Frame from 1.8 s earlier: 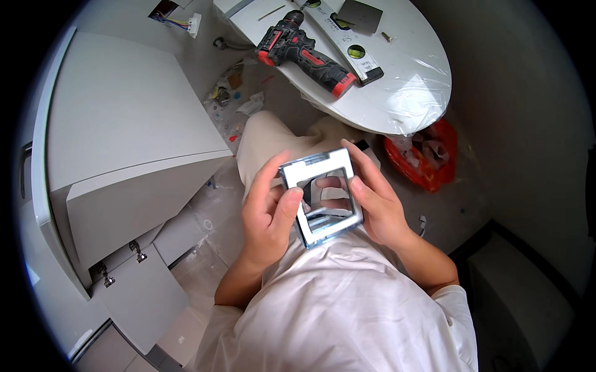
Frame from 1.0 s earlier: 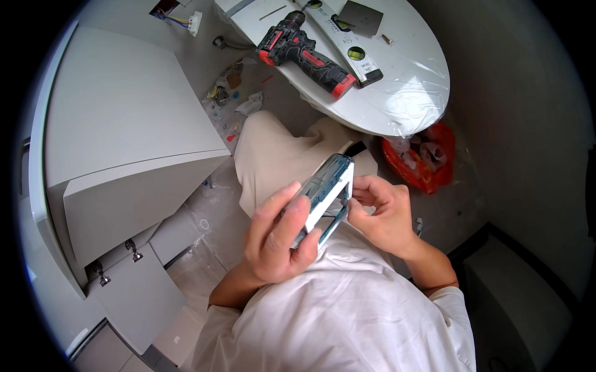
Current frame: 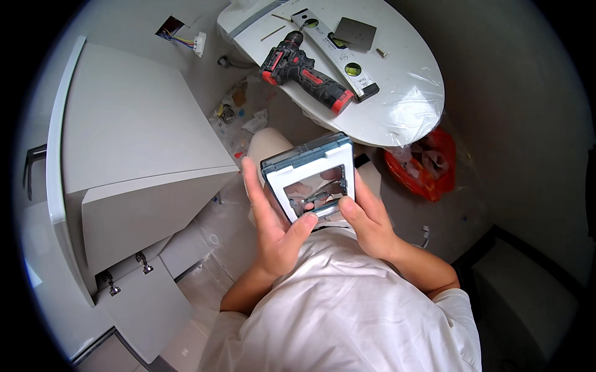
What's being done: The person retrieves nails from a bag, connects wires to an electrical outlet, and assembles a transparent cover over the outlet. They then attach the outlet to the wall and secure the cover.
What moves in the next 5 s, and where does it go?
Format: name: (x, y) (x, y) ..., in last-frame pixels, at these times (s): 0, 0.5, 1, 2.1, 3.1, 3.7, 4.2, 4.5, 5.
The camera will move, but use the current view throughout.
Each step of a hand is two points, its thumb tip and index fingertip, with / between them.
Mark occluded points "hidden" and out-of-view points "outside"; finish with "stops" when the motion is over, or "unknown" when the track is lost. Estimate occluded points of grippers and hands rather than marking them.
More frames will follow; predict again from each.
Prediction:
transparent blue outlet cover: (311, 181) (320, 190) (329, 190) (318, 188) (331, 194) (328, 193) (336, 169) (334, 181) (329, 187)
left hand: (313, 216)/(249, 158) (317, 229)/(254, 173) (320, 225)/(264, 179) (313, 227)/(268, 158) (322, 237)/(286, 157) (314, 231)/(287, 160) (318, 209)/(281, 155) (314, 212)/(283, 160) (298, 208)/(281, 163)
right hand: (339, 203)/(337, 159) (340, 217)/(339, 156) (348, 213)/(333, 166) (354, 213)/(345, 166) (366, 204)/(352, 152) (360, 197)/(353, 146) (336, 214)/(391, 157) (330, 221)/(392, 179) (327, 226)/(387, 188)

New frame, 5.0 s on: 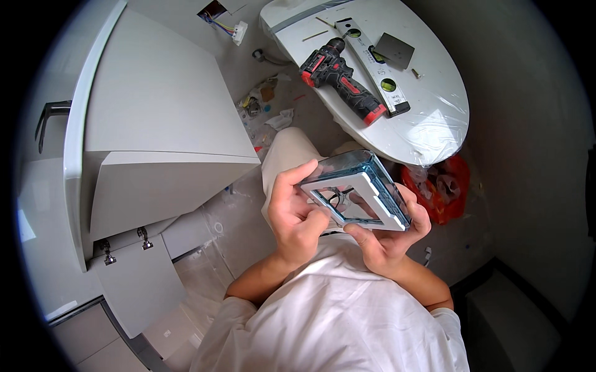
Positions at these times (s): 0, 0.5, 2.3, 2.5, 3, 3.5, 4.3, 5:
transparent blue outlet cover: (355, 193) (355, 188) (343, 193) (343, 195) (341, 212) (349, 210) (351, 208) (352, 206)
left hand: (321, 208)/(313, 162) (312, 202)/(313, 166) (302, 204)/(298, 207) (304, 204)/(294, 208) (316, 199)/(324, 168) (339, 189)/(333, 176) (341, 221)/(327, 198) (353, 227)/(336, 206)
right hand: (345, 230)/(409, 202) (348, 229)/(409, 192) (358, 228)/(371, 164) (358, 229)/(370, 164) (364, 222)/(364, 170) (366, 179)/(362, 173) (374, 212)/(358, 175) (378, 215)/(357, 186)

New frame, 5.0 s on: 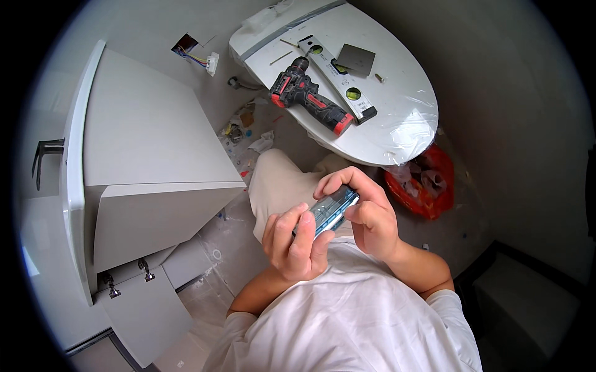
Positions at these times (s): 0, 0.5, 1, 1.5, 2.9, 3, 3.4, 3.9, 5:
transparent blue outlet cover: (328, 212) (330, 213) (328, 224) (332, 230) (326, 217) (311, 228) (308, 197) (325, 182) (316, 140)
left hand: (331, 232)/(310, 213) (330, 227)/(314, 209) (295, 213)/(303, 194) (304, 220)/(312, 201) (256, 251)/(247, 184) (219, 222)/(289, 187) (301, 234)/(275, 136) (312, 162)/(316, 137) (266, 191)/(295, 102)
right hand: (354, 217)/(331, 193) (352, 213)/(329, 193) (349, 197)/(328, 186) (349, 204)/(333, 196) (337, 235)/(343, 205) (332, 268)/(331, 253) (333, 236)/(301, 128) (362, 189)/(377, 158) (356, 106)/(333, 85)

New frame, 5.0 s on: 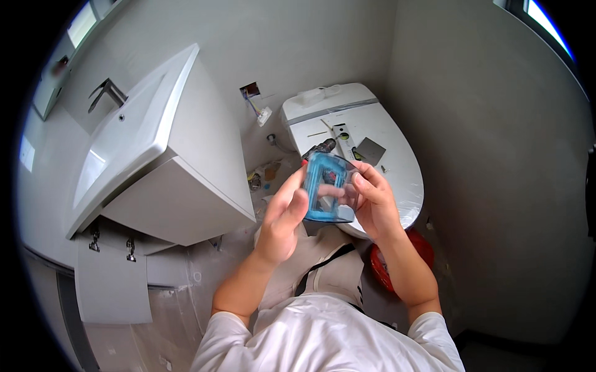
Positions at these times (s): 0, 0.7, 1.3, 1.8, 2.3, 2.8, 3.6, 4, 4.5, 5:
transparent blue outlet cover: (330, 189) (319, 155) (285, 64) (302, 57) (246, 122) (256, 131) (249, 100) (255, 94) (256, 92) (262, 84)
white electrical outlet: (264, 116) (264, 116) (264, 116) (264, 116) (264, 116) (259, 113) (264, 104) (269, 102) (262, 103) (263, 97)
left hand: (304, 192)/(325, 163) (296, 169)/(304, 151) (273, 71)/(285, 73) (282, 62)/(290, 70) (245, 113)/(251, 115) (242, 125)/(249, 131) (248, 101)/(252, 100) (252, 98)/(254, 96) stops
right hand: (358, 176)/(348, 162) (405, 161)/(396, 127) (321, 72)/(321, 60) (305, 68)/(302, 74) (275, 100)/(275, 103) (267, 114)/(265, 108) (263, 92)/(262, 95) (269, 91)/(265, 93) (267, 89)/(262, 91) (262, 103)/(263, 96)

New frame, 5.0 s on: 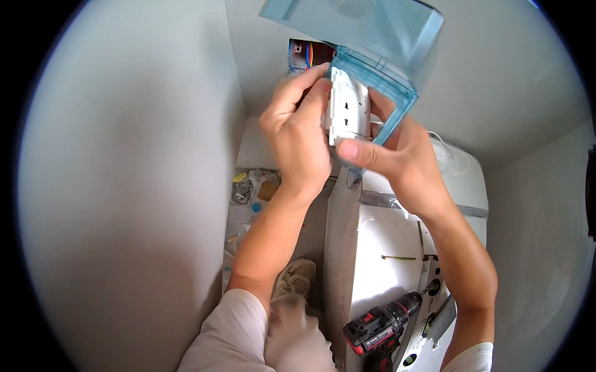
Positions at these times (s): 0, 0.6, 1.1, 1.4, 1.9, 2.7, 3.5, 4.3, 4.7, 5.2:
transparent blue outlet cover: (368, 70) (363, 108) (366, 112) (362, 87) (351, 75) (321, 94) (334, 96) (312, 91) (299, 80) (302, 88)
white electrical outlet: (349, 108) (327, 118) (334, 121) (332, 114) (331, 123) (317, 125) (313, 128) (315, 123) (309, 118) (310, 123)
left hand: (316, 82)/(328, 73) (321, 116)/(306, 118) (331, 131)/(314, 133) (336, 127)/(318, 129) (309, 130)/(303, 111) (285, 123)/(277, 111) (292, 108)/(279, 97) (285, 107)/(281, 104) (281, 106)/(281, 99) (274, 98)/(283, 104)
right hand: (348, 144)/(349, 98) (363, 120)/(353, 127) (364, 111)/(365, 104) (362, 94)/(365, 97) (355, 69)/(355, 73) (328, 67)/(321, 69) (324, 111)/(322, 98) (335, 123)/(336, 112) (339, 138)/(331, 120) (345, 146)/(343, 122)

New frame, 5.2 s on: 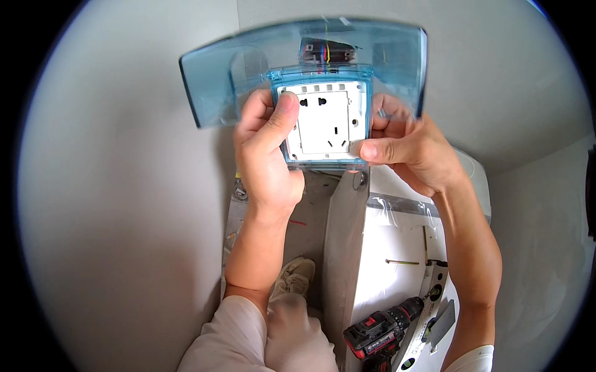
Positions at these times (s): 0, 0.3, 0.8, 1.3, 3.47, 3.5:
transparent blue outlet cover: (315, 84) (321, 86) (342, 107) (320, 102) (288, 93) (289, 93)
long brass screw: (425, 244) (425, 244) (425, 244) (425, 244) (377, 132) (376, 133)
left hand: (285, 93)/(294, 100) (291, 97)/(297, 101) (285, 101)/(294, 99) (295, 105)/(297, 99) (309, 109)/(298, 96) (310, 109)/(298, 96)
right hand: (357, 147)/(355, 122) (359, 152)/(356, 120) (355, 130)/(354, 117) (346, 142)/(354, 127) (390, 153)/(390, 136) (390, 155)/(390, 136)

